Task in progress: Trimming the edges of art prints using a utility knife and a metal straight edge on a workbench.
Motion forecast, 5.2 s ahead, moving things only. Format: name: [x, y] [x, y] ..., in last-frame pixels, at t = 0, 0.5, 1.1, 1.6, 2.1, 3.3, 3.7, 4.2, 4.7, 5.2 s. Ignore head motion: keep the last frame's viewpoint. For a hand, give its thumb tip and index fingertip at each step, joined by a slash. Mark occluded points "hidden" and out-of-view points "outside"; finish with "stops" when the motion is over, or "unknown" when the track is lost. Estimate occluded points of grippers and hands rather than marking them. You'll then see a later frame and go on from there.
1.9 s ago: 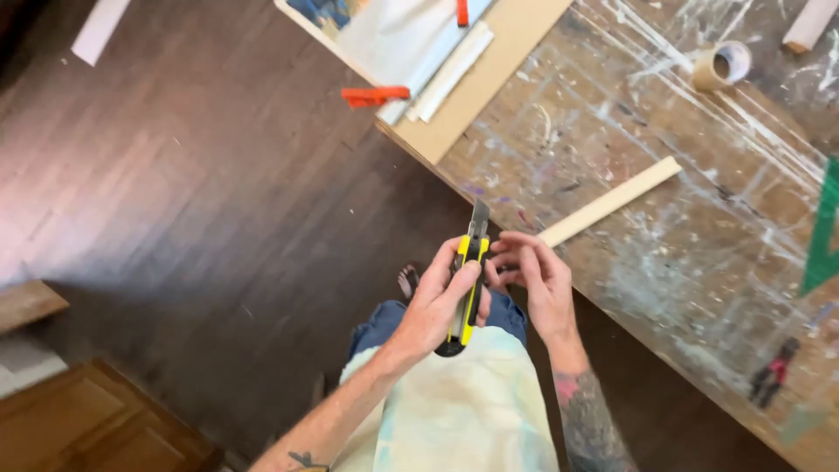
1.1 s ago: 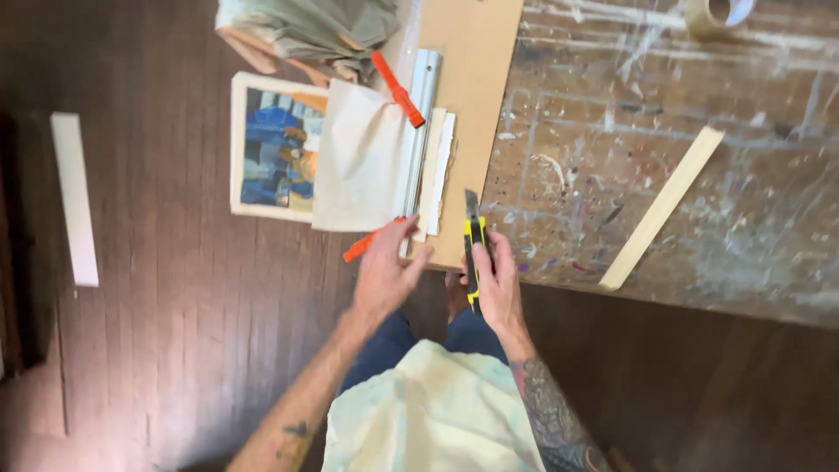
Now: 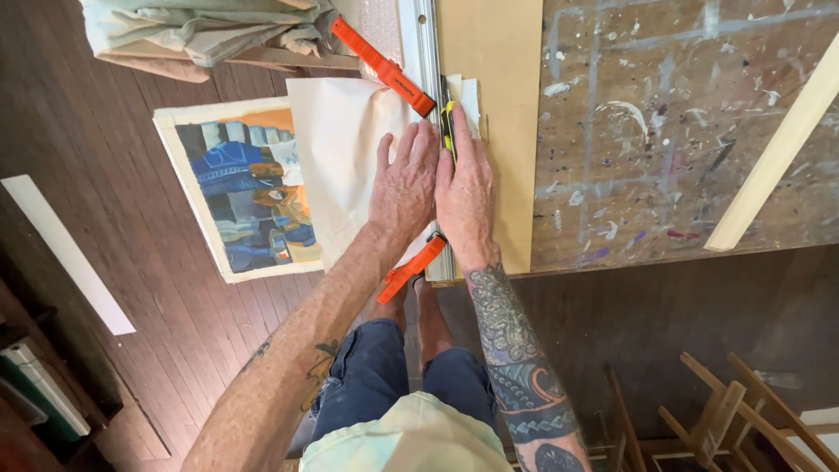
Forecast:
yellow and black utility knife: [448, 128] [447, 128] [445, 133] [444, 137] [444, 145] [451, 212] [454, 245] [457, 272] [458, 285] [477, 216]
left hand: [434, 183]/[434, 131] [435, 170]/[431, 127] [431, 173]/[431, 124] [436, 167]/[431, 122] [439, 166]/[431, 121] [441, 210]/[431, 122] stops
right hand: [446, 150]/[455, 100] [443, 152]/[456, 106] [445, 161]/[456, 115] [445, 166]/[455, 119] [443, 171]/[455, 127] [452, 238]/[458, 197] [454, 267]/[461, 229] [457, 297]/[464, 260] [458, 317]/[464, 280] [471, 236]/[492, 193]

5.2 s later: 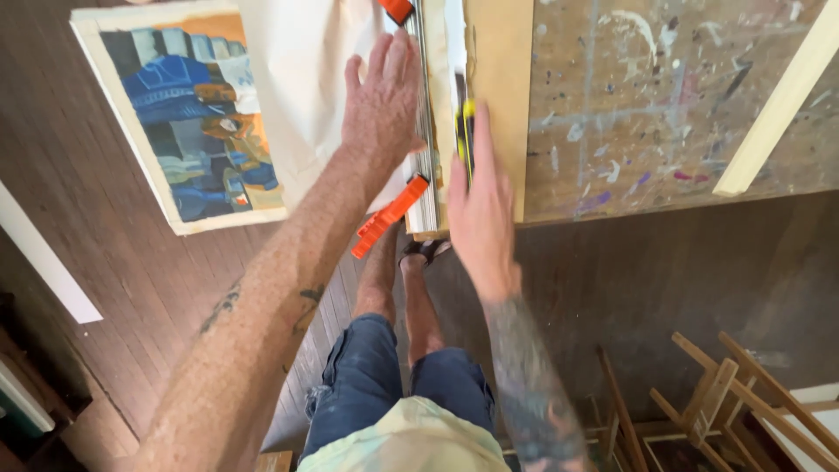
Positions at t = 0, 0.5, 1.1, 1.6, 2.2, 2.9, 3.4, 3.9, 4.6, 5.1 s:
yellow and black utility knife: [464, 131] [427, 27] [425, 41] [429, 86] [439, 167] [447, 230] [446, 234] [465, 85] [425, 35] [426, 41]
left hand: [424, 151]/[410, 37] [427, 133]/[415, 43] [420, 114]/[414, 45] [429, 127]/[411, 39] [424, 151]/[411, 36] [425, 153]/[412, 38] [424, 153]/[411, 39] [425, 155]/[412, 40] [422, 125]/[414, 45] [417, 120]/[412, 41]
right hand: [457, 156]/[481, 103] [430, 57]/outside [424, 73]/[432, 7] [432, 121]/[440, 56] [442, 200]/[448, 145] [445, 263]/[452, 215] [446, 269]/[452, 222] [461, 112]/[480, 49] [425, 66]/outside [418, 71]/[436, 8]

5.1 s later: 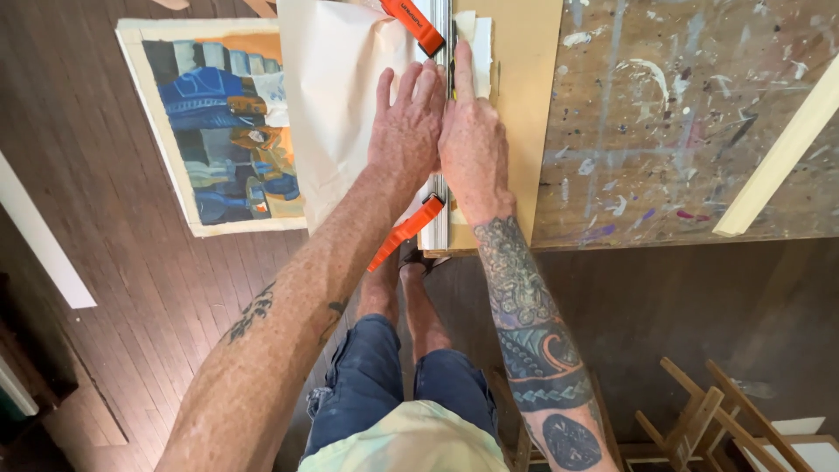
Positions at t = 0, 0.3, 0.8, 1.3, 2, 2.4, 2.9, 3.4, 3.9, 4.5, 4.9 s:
yellow and black utility knife: [454, 72] [455, 104] [454, 165] [457, 236] [490, 136] [457, 61] [456, 66] [454, 90] [455, 164] [457, 245] [470, 276]
left hand: [436, 142]/[438, 68] [447, 133]/[438, 66] [440, 172]/[438, 63] [438, 172]/[436, 63] [440, 173]/[439, 72] [438, 155]/[449, 83] [432, 171]/[450, 86] [440, 164]/[442, 80] [435, 190]/[442, 79] stops
right hand: [443, 99]/[466, 44] [449, 136]/[468, 75] [455, 199]/[465, 149] [454, 268]/[463, 223] [480, 161]/[506, 103] [454, 87]/[472, 25] [453, 93]/[468, 30] [447, 119]/[465, 60] [454, 196]/[466, 144] [457, 278]/[463, 234] [468, 303]/[477, 250]

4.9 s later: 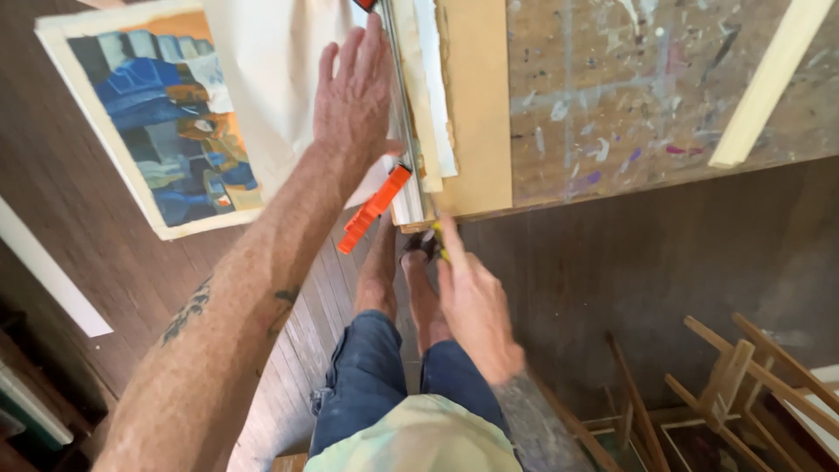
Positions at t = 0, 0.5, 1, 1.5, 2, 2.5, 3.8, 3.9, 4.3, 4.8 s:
yellow and black utility knife: [440, 241] [450, 59] [392, 4] [388, 15] [397, 63] [412, 140] [389, 7] [390, 10] [388, 17] [401, 85]
right hand: [442, 269]/[444, 212] [441, 90]/[469, 20] [399, 39]/outside [391, 47]/outside [399, 90]/[403, 25] [419, 176]/[418, 120] [393, 38]/outside [394, 35]/outside [386, 46]/outside [403, 122]/[409, 53]

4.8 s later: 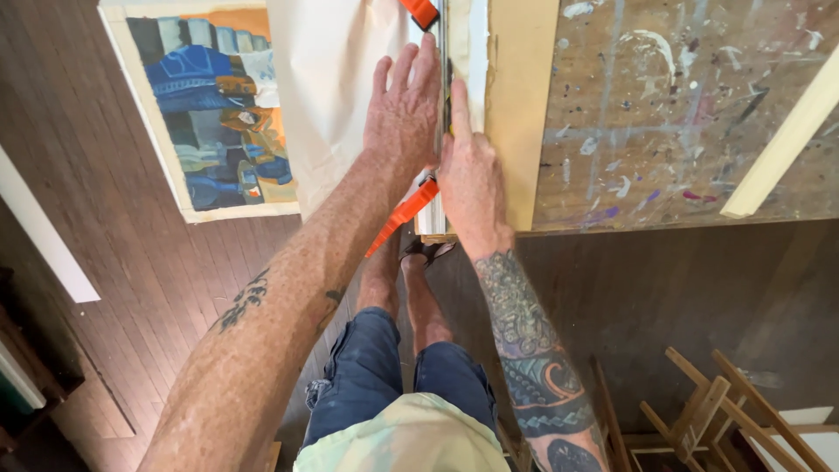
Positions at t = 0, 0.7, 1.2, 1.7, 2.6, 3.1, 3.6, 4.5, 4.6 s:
yellow and black utility knife: [450, 108] [453, 226] [482, 147] [449, 31] [452, 151] [455, 224] [455, 236] [450, 31] [448, 33]
left hand: [429, 164]/[436, 57] [432, 170]/[432, 49] [432, 172]/[433, 53] [433, 167]/[444, 55] [431, 172]/[433, 55] [431, 172]/[432, 54] [431, 169]/[431, 59] [426, 143]/[438, 59] [427, 146]/[441, 61]
right hand: [445, 142]/[463, 80] [451, 257]/[460, 211] [475, 168]/[497, 112] [447, 58]/outside [451, 182]/[461, 126] [454, 258]/[462, 208] [455, 266]/[462, 215] [448, 63]/outside [445, 62]/outside

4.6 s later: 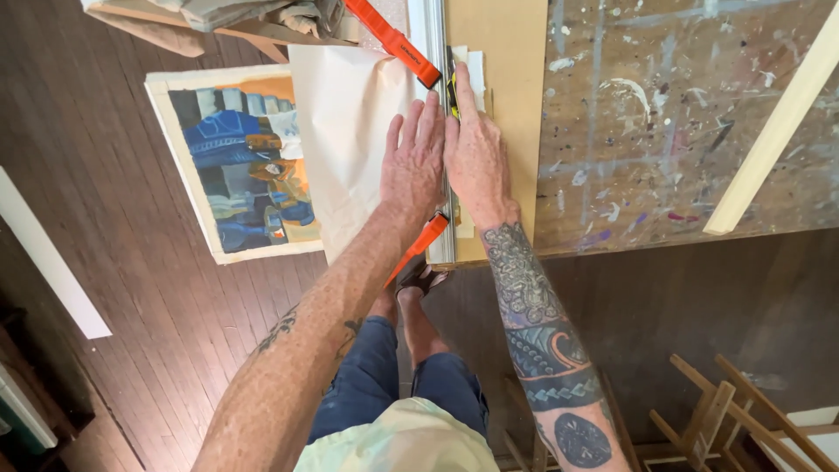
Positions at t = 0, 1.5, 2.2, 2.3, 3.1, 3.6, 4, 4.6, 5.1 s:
yellow and black utility knife: [454, 94] [463, 240] [470, 274] [479, 264] [451, 99] [454, 147] [459, 220] [463, 268] [499, 225]
left hand: [434, 183]/[445, 111] [444, 205]/[442, 105] stops
right hand: [451, 117]/[463, 62] [468, 270]/[469, 224] [470, 292]/[477, 244] [476, 285]/[487, 236] [450, 119]/[459, 64] [453, 169]/[464, 123] [465, 245]/[468, 204] [470, 303]/[469, 259] [488, 236]/[505, 220]

